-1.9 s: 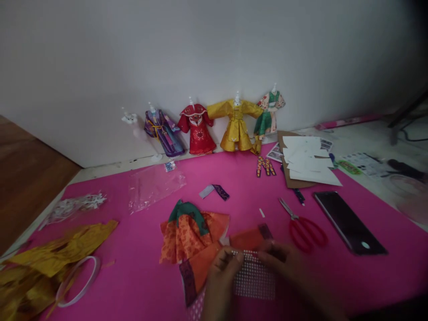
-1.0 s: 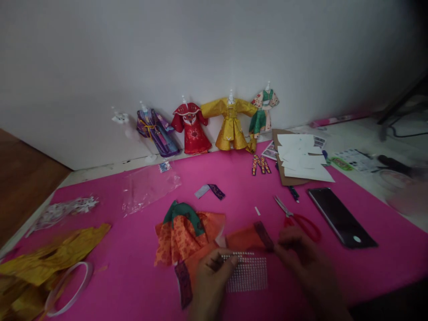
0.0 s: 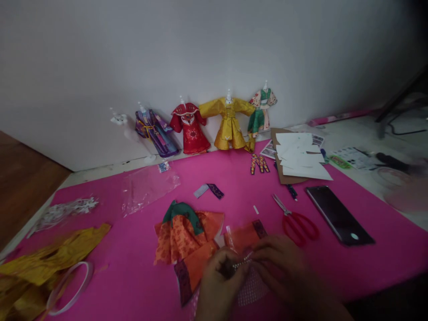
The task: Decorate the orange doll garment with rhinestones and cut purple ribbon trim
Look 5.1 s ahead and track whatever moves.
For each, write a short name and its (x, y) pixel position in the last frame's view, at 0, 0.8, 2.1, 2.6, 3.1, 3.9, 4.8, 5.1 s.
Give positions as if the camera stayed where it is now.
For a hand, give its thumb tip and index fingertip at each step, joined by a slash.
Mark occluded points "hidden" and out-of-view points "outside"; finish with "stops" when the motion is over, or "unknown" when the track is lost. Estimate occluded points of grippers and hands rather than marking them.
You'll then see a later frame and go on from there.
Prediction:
clear sheet of silver rhinestones: (249, 280) (251, 273) (249, 281) (249, 279) (247, 288) (255, 290) stops
left hand: (247, 265)/(242, 270) (251, 268)/(251, 282) (242, 263)/(235, 268) (241, 262)/(235, 268) (241, 267)/(231, 271) (248, 271)/(240, 273) (252, 272)/(247, 267) (252, 274)/(245, 267)
right hand: (256, 260)/(251, 264) (259, 262)/(253, 265) (263, 259)/(265, 268) (265, 256)/(265, 263) (272, 276)/(272, 286) (272, 271)/(265, 273) (269, 270)/(261, 273) (268, 270)/(261, 272)

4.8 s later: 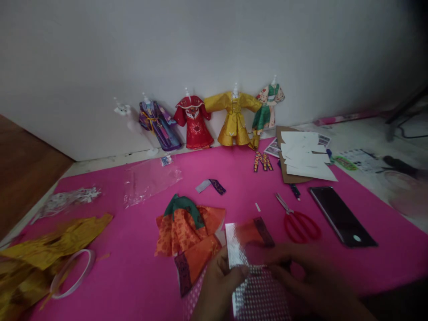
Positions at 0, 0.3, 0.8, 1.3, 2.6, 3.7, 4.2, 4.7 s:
right hand: (270, 266)/(262, 269) (270, 266)/(262, 268) (273, 266)/(269, 272) (277, 263)/(275, 274) (276, 264)/(273, 271) (278, 269)/(274, 275) (267, 266)/(271, 269) (261, 269)/(268, 275)

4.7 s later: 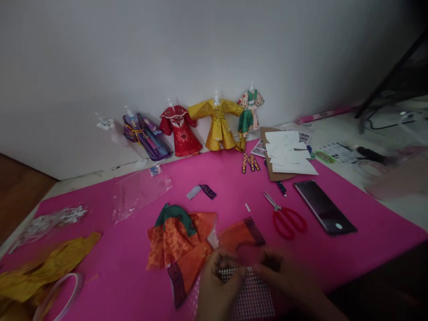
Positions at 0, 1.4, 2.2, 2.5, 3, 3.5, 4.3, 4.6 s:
left hand: (242, 267)/(235, 264) (232, 259)/(231, 274) (233, 268)/(226, 278) (236, 268)/(228, 276) (226, 266)/(222, 276) (222, 275)/(220, 290) (225, 279)/(222, 294) (232, 280)/(227, 294)

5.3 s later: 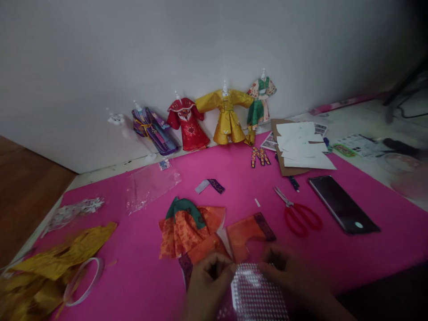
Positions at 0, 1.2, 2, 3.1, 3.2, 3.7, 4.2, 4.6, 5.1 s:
left hand: (235, 265)/(232, 276) (234, 267)/(234, 280) (238, 265)/(237, 276) (240, 271)/(238, 281) (240, 272)/(238, 281) (239, 268)/(238, 278) stops

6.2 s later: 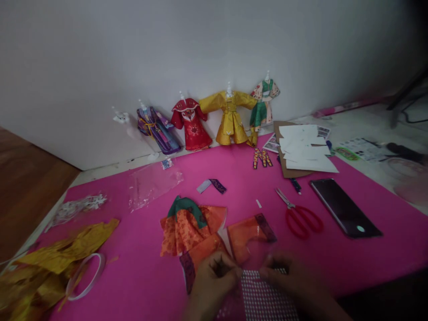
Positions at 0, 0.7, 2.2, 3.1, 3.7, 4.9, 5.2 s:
clear sheet of silver rhinestones: (263, 289) (264, 290) (265, 292) (253, 283) (251, 282) (253, 283) (256, 281)
left hand: (241, 269)/(232, 278) (243, 270)/(230, 276) (253, 271)/(245, 281) (244, 265)/(236, 277) (243, 265)/(238, 275) (247, 264)/(242, 276) (246, 263)/(245, 273)
right hand: (259, 272)/(264, 280) (258, 274)/(265, 281) (257, 271)/(260, 278) (256, 265)/(261, 274) (258, 267)/(258, 273) (256, 264)/(256, 271) (258, 261)/(265, 274)

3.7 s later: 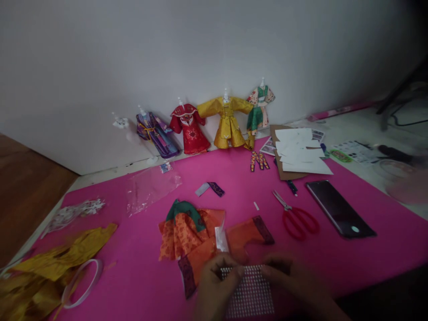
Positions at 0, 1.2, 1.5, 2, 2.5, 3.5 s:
left hand: (241, 268)/(236, 278) (244, 266)/(240, 278) (244, 266)/(243, 276) (240, 266)/(237, 282) (250, 275)/(245, 278) (242, 274)/(240, 284)

